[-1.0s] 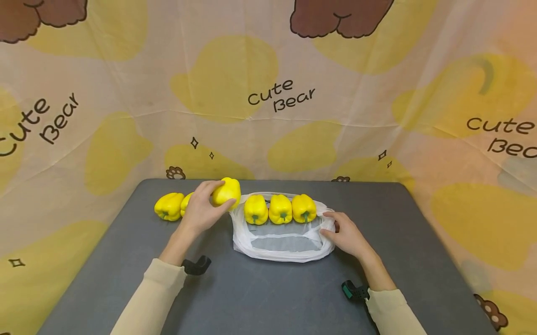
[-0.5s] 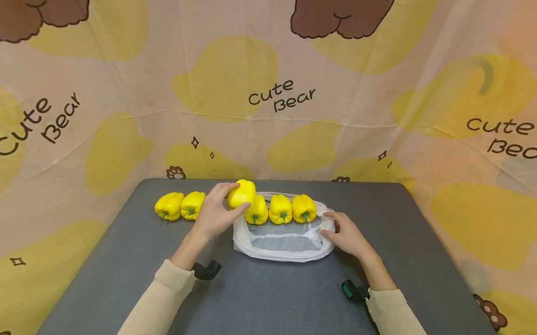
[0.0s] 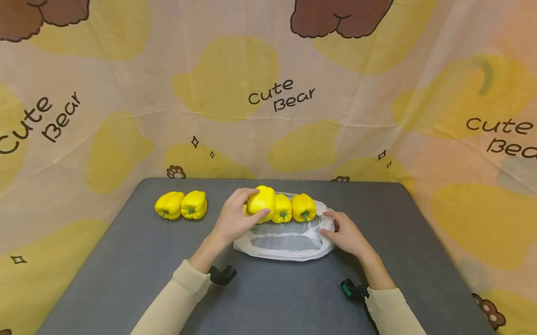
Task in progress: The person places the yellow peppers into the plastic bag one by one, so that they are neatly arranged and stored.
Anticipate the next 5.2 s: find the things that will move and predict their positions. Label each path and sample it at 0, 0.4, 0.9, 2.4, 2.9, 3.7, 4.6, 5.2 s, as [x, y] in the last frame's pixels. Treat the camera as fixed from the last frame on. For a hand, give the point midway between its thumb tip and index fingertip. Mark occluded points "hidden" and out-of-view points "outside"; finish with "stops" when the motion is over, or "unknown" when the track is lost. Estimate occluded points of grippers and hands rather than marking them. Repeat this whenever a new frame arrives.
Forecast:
yellow bell pepper: [261, 203] [276, 210] [292, 214] [308, 233] stops
left hand: [260, 203] [275, 209] [292, 214] [306, 229] [305, 228] [280, 217] [230, 201] [204, 192]

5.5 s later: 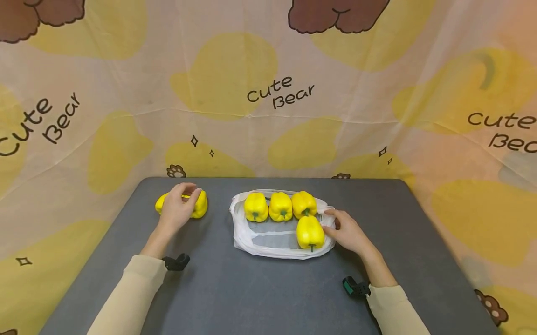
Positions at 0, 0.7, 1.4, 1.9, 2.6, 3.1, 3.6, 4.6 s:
yellow bell pepper: [196, 204] [196, 203] [196, 204] [198, 204] [203, 204] [213, 200] [223, 197] [259, 208]
left hand: [195, 189] [190, 196] [194, 199] [197, 199] [202, 200] [213, 197] [223, 196] [260, 209]

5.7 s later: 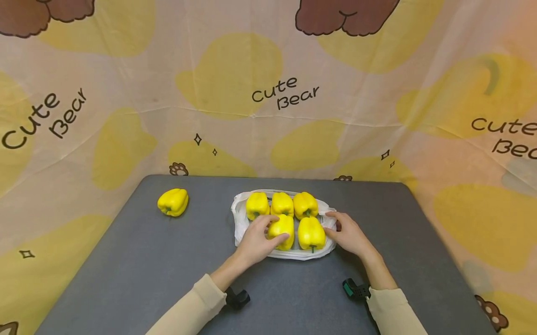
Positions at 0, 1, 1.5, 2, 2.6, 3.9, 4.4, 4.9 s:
left hand: [281, 228] [281, 228] [271, 218] [251, 207] [221, 194] [168, 187] [165, 194] [165, 197]

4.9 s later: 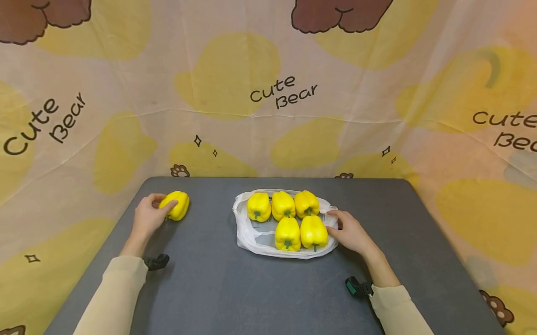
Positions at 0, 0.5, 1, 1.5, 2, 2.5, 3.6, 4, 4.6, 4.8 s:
yellow bell pepper: [175, 206] [176, 206] [180, 207] [195, 207] [207, 203] [213, 200] [244, 212] [250, 219] [257, 230] [257, 230]
left hand: [166, 199] [171, 200] [175, 202] [190, 202] [202, 198] [208, 197] [240, 210] [248, 216] [253, 226] [254, 227]

